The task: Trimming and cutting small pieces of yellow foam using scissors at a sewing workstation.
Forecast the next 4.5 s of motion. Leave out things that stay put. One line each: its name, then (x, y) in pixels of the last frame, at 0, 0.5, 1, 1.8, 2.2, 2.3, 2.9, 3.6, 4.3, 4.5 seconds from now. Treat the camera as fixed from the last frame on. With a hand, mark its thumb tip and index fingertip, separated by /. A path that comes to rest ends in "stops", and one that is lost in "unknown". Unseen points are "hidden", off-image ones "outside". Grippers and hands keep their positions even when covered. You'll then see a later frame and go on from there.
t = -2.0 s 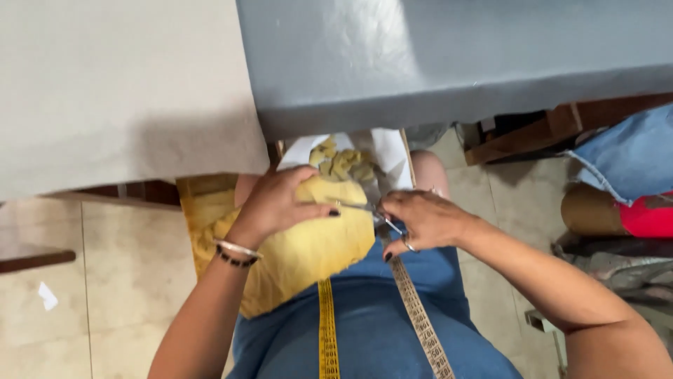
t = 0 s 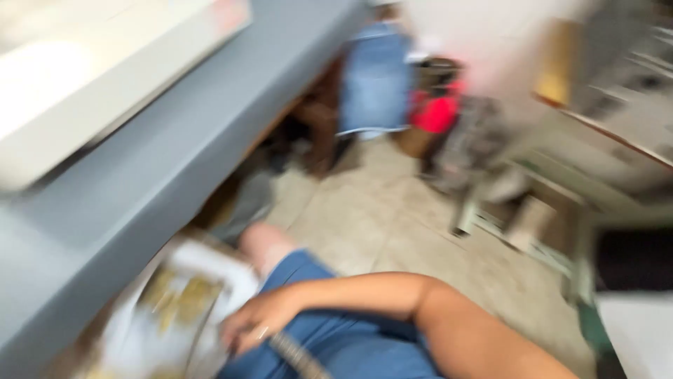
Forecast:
metal scissors: hidden (208, 295) (215, 285) (219, 278) (221, 320) (215, 320) (206, 302) (203, 237) (213, 247) (236, 258)
left hand: (199, 354)/(196, 340) outside (165, 378)/outside outside outside outside outside (177, 369)/outside outside/(163, 372) outside/(127, 377)
right hand: (241, 351)/(228, 350) (194, 326)/(201, 324) (207, 324)/(201, 298) (215, 305)/(218, 285) (252, 348)/(243, 309) (241, 347)/(240, 312) (230, 326)/(236, 311) (204, 250)/(210, 237) (218, 264)/(220, 249) (228, 265)/(241, 245)

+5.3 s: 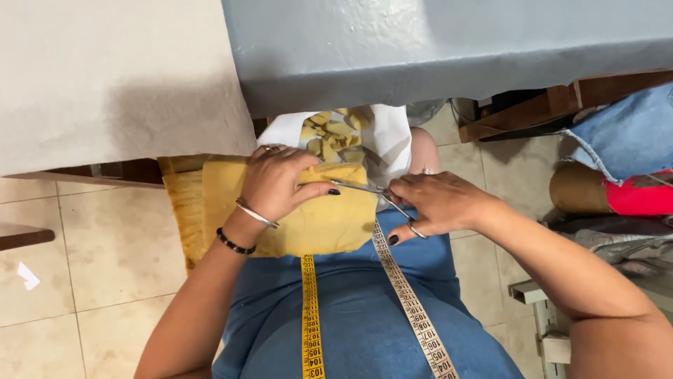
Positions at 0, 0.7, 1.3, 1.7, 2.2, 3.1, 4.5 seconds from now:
yellow foam sheet: (292, 208) (285, 206) (278, 204) (276, 204) (280, 215) (270, 217) (303, 210)
metal scissors: (379, 192) (386, 169) (363, 186) (390, 180) (367, 180) (357, 188) (357, 196)
left hand: (329, 191)/(314, 166) (318, 173)/(298, 158) (306, 167)/(283, 155) (294, 149)/(271, 142) (305, 162)/(276, 157) (287, 189)/(274, 173) (311, 172)/(279, 154)
right hand: (389, 244)/(403, 206) (389, 207)/(399, 190) (366, 221)/(383, 206) (389, 225)/(402, 206) (368, 217)/(385, 205) (350, 221)/(368, 220) (345, 232)/(355, 219)

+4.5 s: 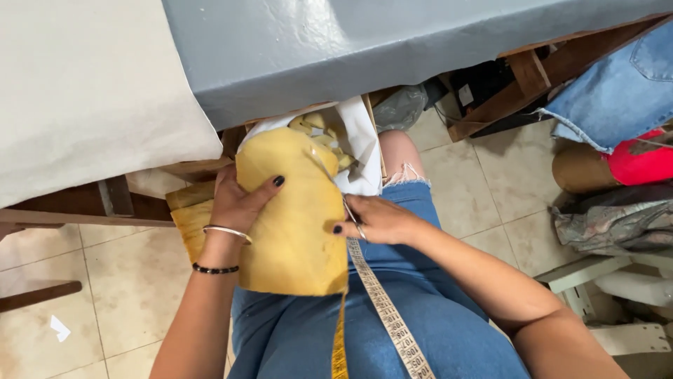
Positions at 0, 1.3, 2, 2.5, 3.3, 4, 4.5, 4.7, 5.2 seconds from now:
yellow foam sheet: (291, 214) (284, 211) (273, 229) (261, 220) (262, 218) (268, 218) (289, 215) (282, 219) (290, 212)
metal scissors: (339, 194) (341, 187) (343, 175) (345, 175) (357, 171) (347, 178) (346, 175) (348, 177) (358, 172)
left hand: (291, 177)/(263, 168) (305, 173)/(281, 154) (308, 192)/(287, 164) (287, 178)/(264, 152) (283, 164)/(277, 152) (305, 162)/(296, 157) (319, 175)/(298, 169) (314, 171)/(288, 170) (322, 182)/(305, 135)
right hand: (329, 225)/(342, 217) (334, 214)/(348, 224) (344, 201)/(349, 220) (344, 196)/(353, 222) (360, 207)/(366, 208) (352, 213)/(365, 211) (351, 215)/(367, 202) (351, 215)/(367, 209) (368, 212)/(379, 182)

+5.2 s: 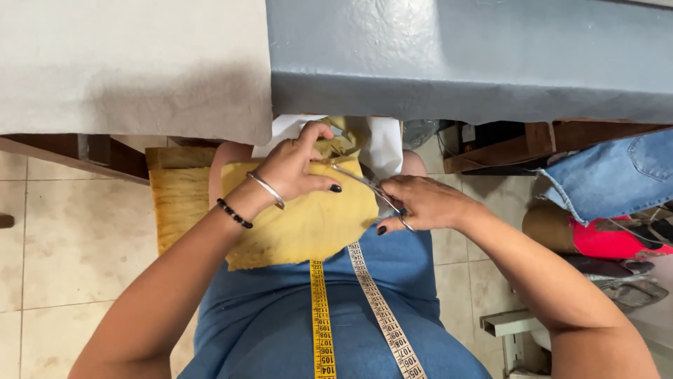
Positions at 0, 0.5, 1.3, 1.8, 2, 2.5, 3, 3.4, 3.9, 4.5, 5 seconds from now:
yellow foam sheet: (298, 214) (292, 215) (292, 201) (288, 202) (284, 202) (282, 198) (262, 209) (276, 210) (288, 218) (277, 214) (296, 208)
metal scissors: (374, 189) (383, 177) (391, 183) (367, 197) (376, 190) (368, 188) (376, 198) (367, 200) (362, 203) (363, 211) (359, 203)
left hand: (340, 191)/(335, 137) (334, 192)/(306, 181) (329, 186)/(308, 164) (324, 179)/(300, 167) (315, 175)/(290, 169) (318, 163)/(291, 161) (299, 162)/(270, 159) (308, 160)/(282, 164) (310, 161)/(280, 166) (287, 161)/(258, 168) (295, 153)/(262, 178)
right hand: (376, 233)/(393, 204) (390, 219)/(403, 205) (391, 223)/(402, 203) (364, 230)/(382, 220) (373, 228)/(390, 221) (367, 227)/(386, 214) (374, 244)/(389, 223) (358, 230)/(378, 227) (354, 238)/(367, 225) (358, 255)/(367, 234) (350, 229)/(351, 230)

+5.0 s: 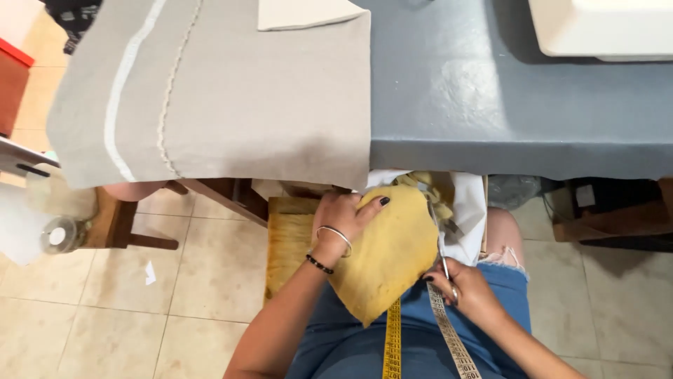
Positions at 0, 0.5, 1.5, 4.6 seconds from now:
yellow foam sheet: (381, 253) (361, 249) (385, 227) (385, 227)
metal scissors: (442, 253) (469, 257) (494, 253) hidden
mate cup with red straw: hidden hidden outside (457, 331)
left hand: (383, 201)/(354, 220) (349, 256)/(354, 259) outside outside/(420, 253)
right hand: (432, 277)/(433, 279) (466, 289)/(474, 298) (466, 277)/(474, 283) unknown

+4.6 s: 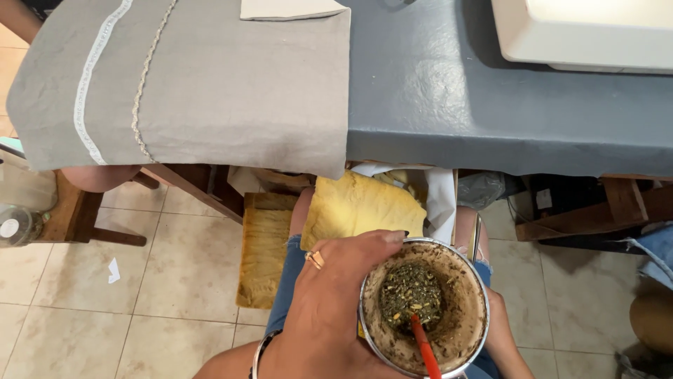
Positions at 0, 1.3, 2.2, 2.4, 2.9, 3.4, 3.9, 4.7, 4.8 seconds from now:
yellow foam sheet: (360, 221) (360, 221) (330, 234) (331, 249) (346, 244) (337, 234) (349, 243) (355, 240) (359, 243)
metal scissors: hidden (477, 274) (434, 262) (417, 272) (406, 245) (421, 250) (405, 246) (418, 247) (414, 246)

